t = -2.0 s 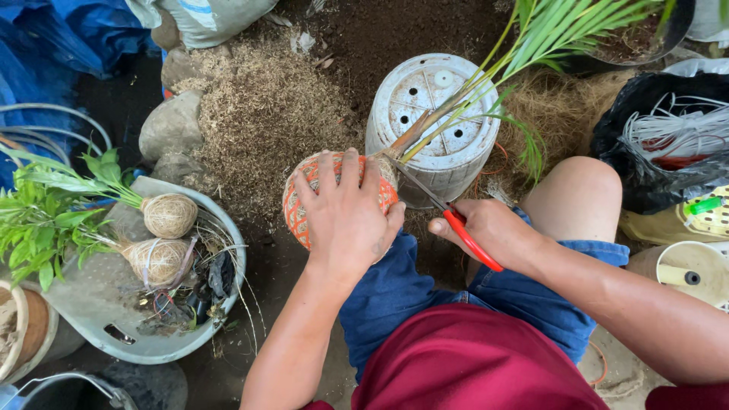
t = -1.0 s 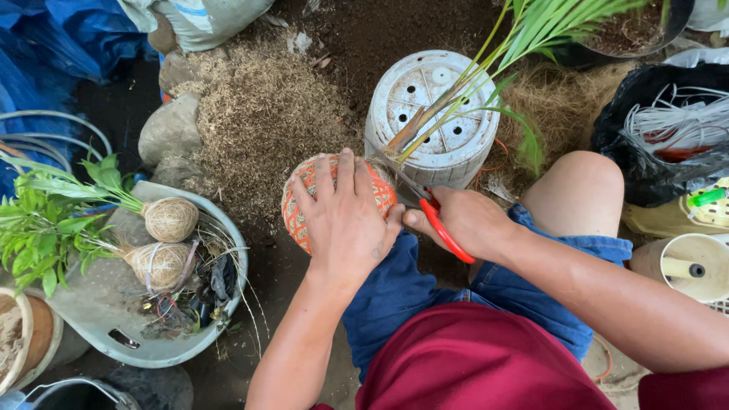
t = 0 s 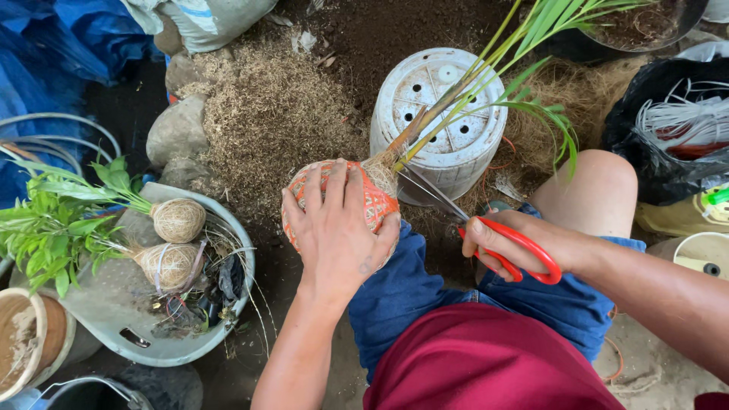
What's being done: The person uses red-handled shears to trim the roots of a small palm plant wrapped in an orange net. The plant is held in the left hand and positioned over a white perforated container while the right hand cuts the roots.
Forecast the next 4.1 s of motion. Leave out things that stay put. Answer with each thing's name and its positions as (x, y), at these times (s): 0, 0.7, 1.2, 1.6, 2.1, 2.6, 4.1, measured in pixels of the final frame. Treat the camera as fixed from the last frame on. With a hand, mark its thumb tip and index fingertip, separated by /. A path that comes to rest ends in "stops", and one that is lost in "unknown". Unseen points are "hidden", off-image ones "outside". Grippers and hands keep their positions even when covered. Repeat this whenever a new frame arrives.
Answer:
small palm with orange-netted root ball: (369, 186) (379, 187) (376, 184) (378, 181) (380, 185) (378, 184) (353, 173)
red-handled shears: (476, 227) (474, 219) (456, 219) (455, 216) (442, 207) (468, 151) (461, 201)
left hand: (392, 219)/(353, 168) (403, 223)/(367, 173) (403, 218)/(365, 170) (405, 219)/(366, 169) (406, 221)/(369, 172) (406, 223)/(367, 177) (354, 186)/(324, 134)
right hand: (474, 223)/(477, 262) (464, 212)/(482, 259) (441, 227)/(462, 245) (439, 226)/(459, 238) (428, 219)/(448, 223) (433, 157)/(444, 158) (453, 205)/(448, 217)

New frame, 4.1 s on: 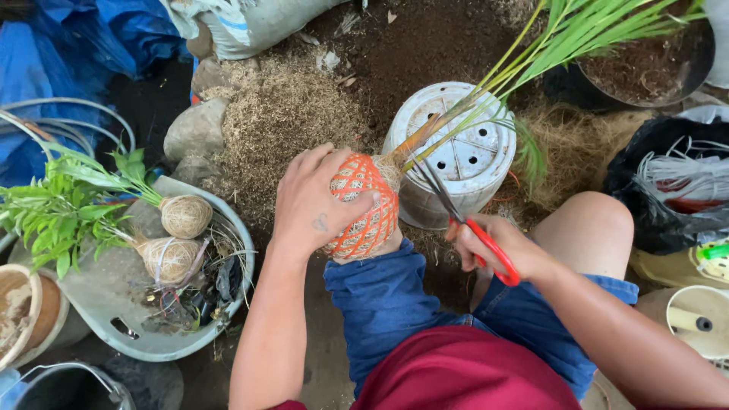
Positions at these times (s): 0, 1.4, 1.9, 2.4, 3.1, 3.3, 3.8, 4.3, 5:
small palm with orange-netted root ball: (369, 187) (380, 184) (381, 183) (383, 191) (388, 191) (388, 192) (389, 193) (378, 207) (381, 210)
red-handled shears: (466, 224) (445, 230) (447, 228) (455, 232) (458, 233) (452, 231) (442, 217) (472, 250) (461, 245)
left hand: (369, 199)/(346, 148) (377, 202)/(349, 152) (377, 204)/(351, 152) (389, 215)/(362, 162) (401, 220)/(371, 168) (406, 221)/(375, 170) (405, 222)/(375, 173) (396, 240)/(359, 197) (405, 242)/(368, 204)
right hand: (459, 227)/(452, 239) (430, 240)/(450, 244) (438, 239)/(445, 244) (444, 240)/(458, 251) (446, 242)/(463, 254) (441, 241)/(458, 248) (430, 230)/(449, 234) (465, 257)/(459, 270) (448, 261)/(471, 262)

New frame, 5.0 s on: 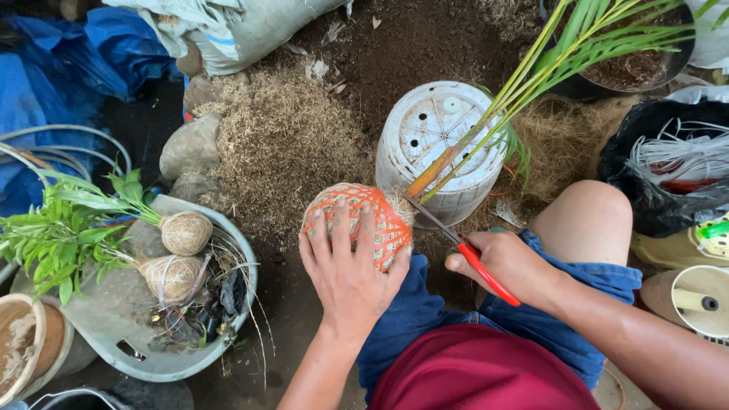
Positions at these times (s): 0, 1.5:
small palm with orange-netted root ball: (379, 216) (428, 77)
red-handled shears: (462, 246) (476, 15)
left hand: (405, 247)/(365, 211) (373, 105)/(408, 74)
right hand: (451, 263)/(474, 262) (435, 19)/outside

